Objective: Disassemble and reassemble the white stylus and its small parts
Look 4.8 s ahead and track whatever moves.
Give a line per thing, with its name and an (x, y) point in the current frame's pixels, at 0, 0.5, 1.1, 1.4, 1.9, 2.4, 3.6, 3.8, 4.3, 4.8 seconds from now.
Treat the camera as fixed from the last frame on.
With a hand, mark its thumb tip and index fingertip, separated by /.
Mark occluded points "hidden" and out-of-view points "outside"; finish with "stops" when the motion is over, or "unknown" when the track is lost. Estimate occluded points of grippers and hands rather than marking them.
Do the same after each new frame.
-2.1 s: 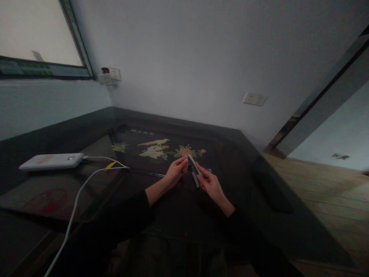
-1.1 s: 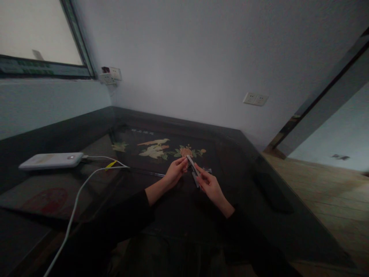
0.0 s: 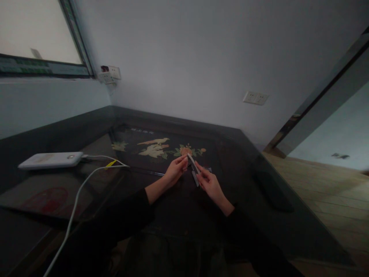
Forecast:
slim white stylus: (195, 166) (196, 165) (193, 174) (194, 172) (196, 169) (209, 165) (197, 174) (196, 176) stops
small dark stylus part: (187, 156) (188, 157) (185, 156) (183, 155) (181, 154) (197, 170) hidden hidden hidden hidden
left hand: (189, 159)/(191, 158) (190, 160)/(191, 157) (189, 158)/(193, 163) (188, 157)/(192, 161) (181, 151)/(184, 151) (199, 171)/(202, 176) (199, 177)/(200, 169) (199, 178)/(200, 171) (196, 181)/(200, 175) (200, 175)/(202, 178)
right hand: (196, 175)/(195, 163) (197, 174)/(196, 163) (192, 178)/(189, 167) (193, 177)/(191, 167) (199, 176)/(196, 166) (200, 176)/(200, 163) (199, 178)/(199, 169) (199, 177)/(198, 168) (199, 180)/(197, 170) (204, 177)/(197, 173)

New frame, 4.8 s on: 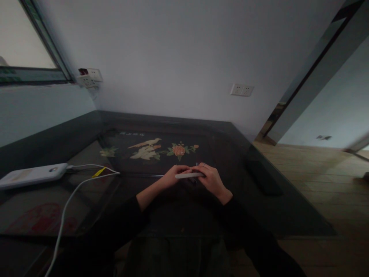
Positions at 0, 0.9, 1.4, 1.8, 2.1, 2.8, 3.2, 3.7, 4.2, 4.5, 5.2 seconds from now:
slim white stylus: (190, 175) (193, 158) (191, 159) (188, 162) (190, 161) (189, 163) (190, 160) (189, 163) stops
left hand: (193, 172)/(195, 174) (181, 156)/(183, 154) stops
right hand: (197, 173)/(189, 170) (195, 167)/(194, 157) (194, 170)/(190, 158) (192, 171)/(187, 162) (192, 170)/(188, 161) (191, 172)/(187, 162) (193, 170)/(191, 159) (191, 171)/(188, 161) stops

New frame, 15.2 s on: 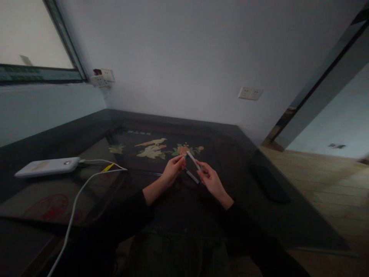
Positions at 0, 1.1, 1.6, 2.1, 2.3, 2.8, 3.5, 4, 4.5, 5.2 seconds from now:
slim white stylus: (195, 162) (189, 175) (188, 181) (191, 183) (197, 186) stops
small dark stylus part: (184, 155) (173, 145) (182, 151) (189, 157) (191, 160) (195, 167) (196, 169) (196, 169) (199, 172) (199, 171)
left hand: (186, 158)/(188, 156) (176, 147)/(175, 145) (186, 156)/(183, 150) (193, 164)/(189, 154) (195, 167)/(192, 156) (199, 175)/(197, 166) (198, 173)/(196, 171) (196, 173)/(196, 169) stops
right hand: (197, 171)/(194, 162) (192, 177)/(192, 180) (191, 181)/(191, 182) (191, 178)/(191, 179) (200, 169)/(199, 167) (198, 174)/(194, 167) (197, 172)/(197, 169) (196, 173)/(197, 169) (202, 170)/(193, 172) (202, 171)/(194, 172)

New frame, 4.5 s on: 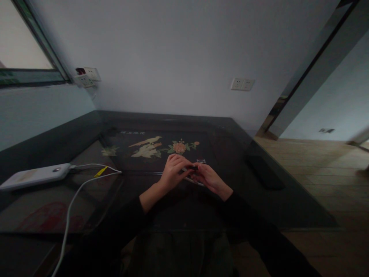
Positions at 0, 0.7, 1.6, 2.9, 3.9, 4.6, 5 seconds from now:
slim white stylus: (194, 182) (194, 182) (197, 182) (191, 166) (191, 157) (191, 155) (196, 159)
small dark stylus part: (194, 168) (194, 166) (198, 163) (204, 154) stops
left hand: (193, 169)/(193, 166) (193, 168)/(193, 164) (190, 183)/(194, 181) (193, 169)/(194, 166) (191, 164)/(190, 162) (189, 164)/(189, 163) (191, 165)/(194, 167)
right hand: (198, 166)/(189, 168) (197, 166)/(190, 168) (201, 160)/(195, 163) (209, 154)/(201, 156) stops

